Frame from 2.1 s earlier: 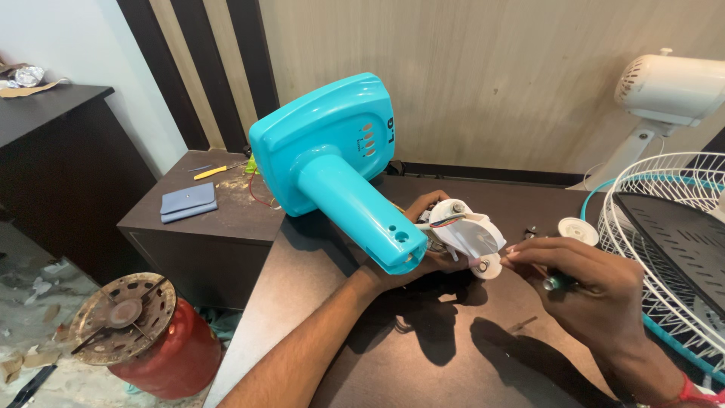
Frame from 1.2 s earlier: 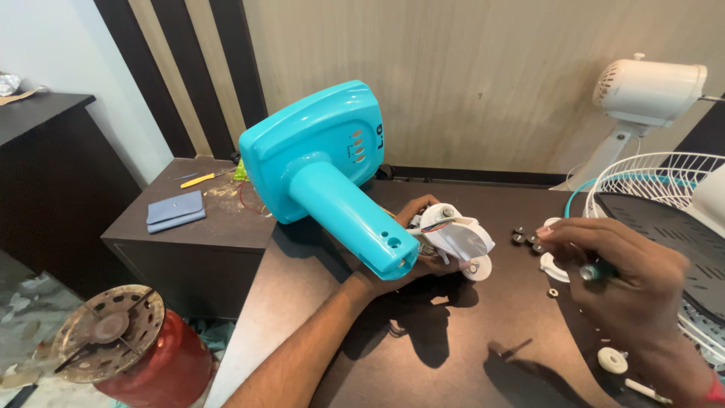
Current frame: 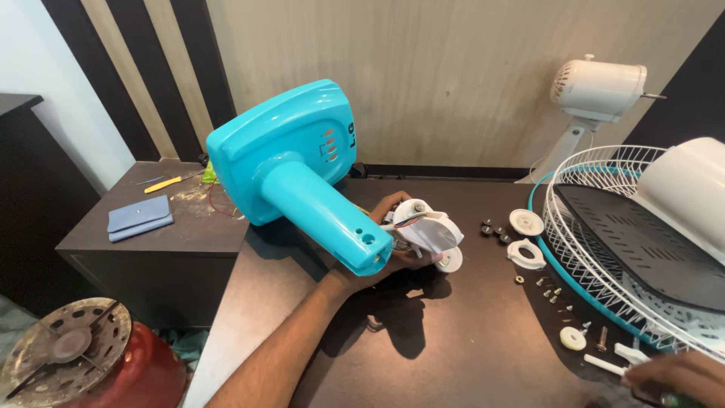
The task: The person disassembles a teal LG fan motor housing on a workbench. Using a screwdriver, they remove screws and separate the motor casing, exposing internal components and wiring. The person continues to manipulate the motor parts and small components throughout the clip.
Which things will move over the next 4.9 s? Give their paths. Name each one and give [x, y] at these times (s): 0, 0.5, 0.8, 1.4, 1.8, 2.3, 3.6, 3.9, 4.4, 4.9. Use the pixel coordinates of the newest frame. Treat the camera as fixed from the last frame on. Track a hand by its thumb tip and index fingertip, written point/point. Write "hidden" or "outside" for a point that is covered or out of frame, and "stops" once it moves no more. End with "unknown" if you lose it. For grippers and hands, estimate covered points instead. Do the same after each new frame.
green-handled screwdriver: [677, 401] [606, 407] hidden hidden hidden [624, 407] [505, 374] [575, 388] outside outside
right hand: [640, 403]/[628, 380] outside/[581, 376] outside/[578, 375] [649, 386]/[643, 358] [620, 404]/[617, 383] [586, 397]/[583, 380] [494, 386]/[475, 360] [569, 407]/[545, 375] outside outside

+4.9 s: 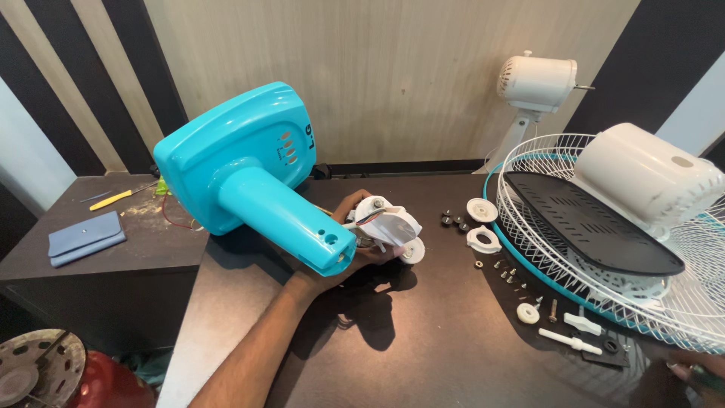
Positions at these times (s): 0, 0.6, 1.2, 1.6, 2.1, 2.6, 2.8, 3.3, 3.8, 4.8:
green-handled screwdriver: [707, 377] [612, 354] [453, 316] [412, 278] [472, 250] [447, 261] [439, 252] [438, 240] [433, 248] [431, 270]
metal oscillation link arm: hidden hidden hidden hidden [382, 248] [381, 246] [381, 246] [382, 246] [378, 249] [369, 258]
left hand: [402, 253]/[382, 205] [403, 255]/[381, 207] [395, 258]/[371, 204] [382, 258]/[366, 199] [391, 260]/[372, 212] [390, 269]/[368, 204] [389, 269]/[368, 205] [389, 268]/[368, 205] [389, 268]/[367, 204] [383, 268]/[364, 199]
right hand: [652, 361]/[659, 367] [657, 330]/[656, 342] [415, 293]/[427, 291] [384, 250]/[394, 253] [485, 226]/[445, 245] [420, 253]/[423, 249] [407, 252]/[408, 240] [398, 263]/[421, 234] [398, 263]/[421, 233] [380, 290]/[417, 253]

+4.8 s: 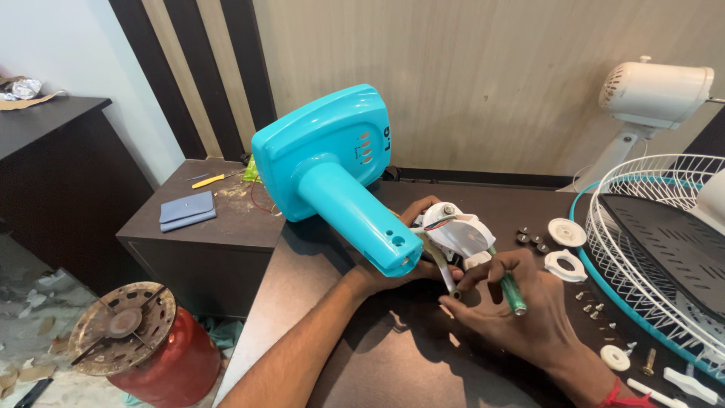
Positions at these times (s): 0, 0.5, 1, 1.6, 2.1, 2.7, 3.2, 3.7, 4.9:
green-handled screwdriver: [510, 289] [547, 276] [512, 295] [581, 209] [544, 250] [532, 263] [529, 263] [516, 262] [511, 270]
metal oscillation link arm: [442, 265] [433, 271] [433, 272] [430, 272] stops
left hand: [454, 278]/[442, 204] [462, 279]/[444, 207] [454, 273]/[446, 204] [464, 284]/[448, 213] [462, 283]/[456, 222] stops
right hand: [450, 300]/[496, 269] [490, 270]/[527, 262] [475, 301]/[498, 281] [555, 215]/[541, 211] [513, 261]/[520, 245] [501, 270]/[528, 248] [498, 269]/[528, 246] [494, 273]/[525, 232] [496, 272]/[503, 253]

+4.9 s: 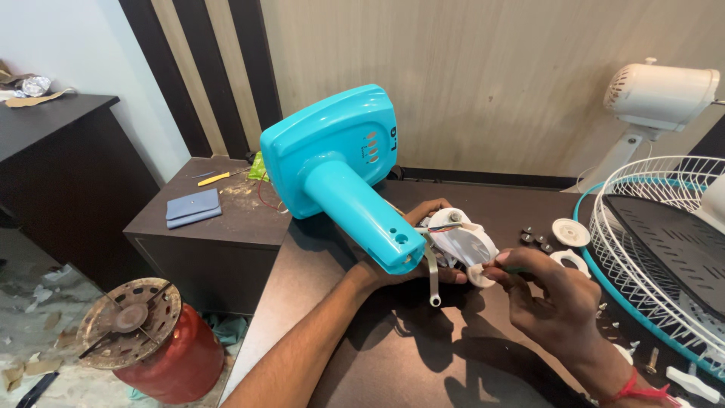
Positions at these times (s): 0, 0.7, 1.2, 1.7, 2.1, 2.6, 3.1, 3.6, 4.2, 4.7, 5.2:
green-handled screwdriver: [517, 270] [515, 269] [501, 272] [497, 271] [495, 270] [493, 269] [496, 267] [497, 270] [496, 265] [493, 267] [489, 266]
right hand: [502, 272]/[509, 252] [542, 265]/[525, 265] [560, 250]/[547, 280] [548, 240]/[540, 284] [535, 244]/[534, 286] [535, 248]/[526, 287] [547, 237]/[564, 273] [542, 266]/[527, 289] [583, 226]/[540, 266] [528, 240]/[534, 279] [508, 254]/[518, 281]

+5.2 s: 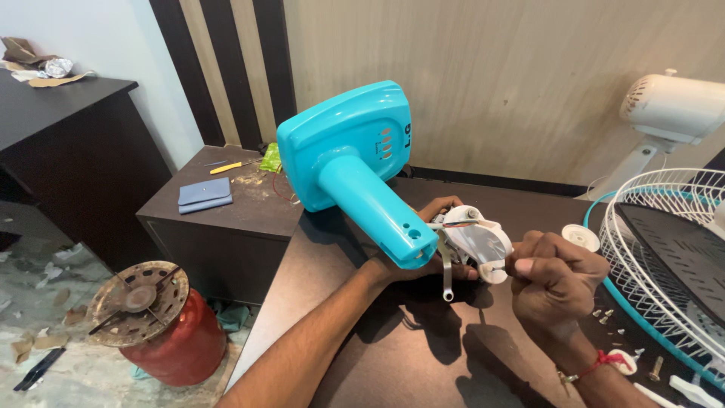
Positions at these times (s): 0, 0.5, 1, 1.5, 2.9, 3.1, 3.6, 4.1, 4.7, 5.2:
green-handled screwdriver: [505, 267] [510, 268] [548, 258] [530, 266] [538, 262] [535, 262] [540, 258] [531, 260] [537, 260] [542, 258]
right hand: [526, 256]/[534, 284] [567, 254]/[563, 279] [524, 263]/[573, 224] [506, 271]/[548, 257] [515, 271]/[558, 251] [515, 271]/[555, 246] [516, 264]/[563, 245] [520, 269]/[552, 248] [512, 264]/[559, 246] [518, 267]/[557, 238]

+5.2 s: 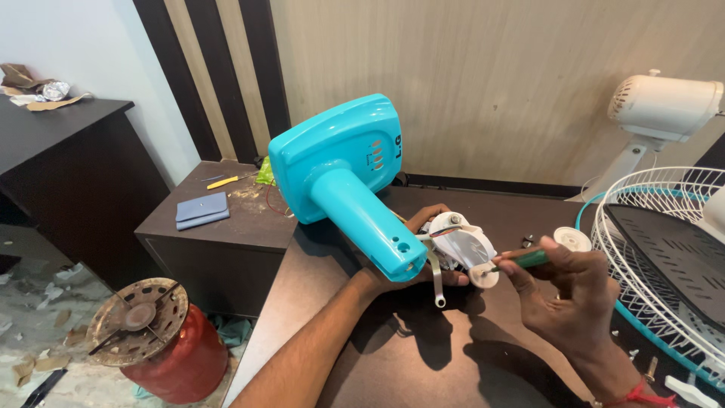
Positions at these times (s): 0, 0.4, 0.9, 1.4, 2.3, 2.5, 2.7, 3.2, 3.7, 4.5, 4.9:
green-handled screwdriver: [529, 260] [531, 257] [522, 263] [528, 252] [521, 264] [503, 267] [509, 265] [505, 271] [496, 271] [519, 265] [518, 259]
right hand: [507, 269]/[542, 240] [506, 262]/[549, 238] [509, 269]/[533, 243] [504, 261]/[546, 229] [550, 254]/[553, 258] [561, 243]/[551, 257] [576, 217]/[563, 254] [554, 240]/[567, 278] [531, 241]/[539, 279] [531, 252]/[522, 245] [500, 269]/[536, 248]

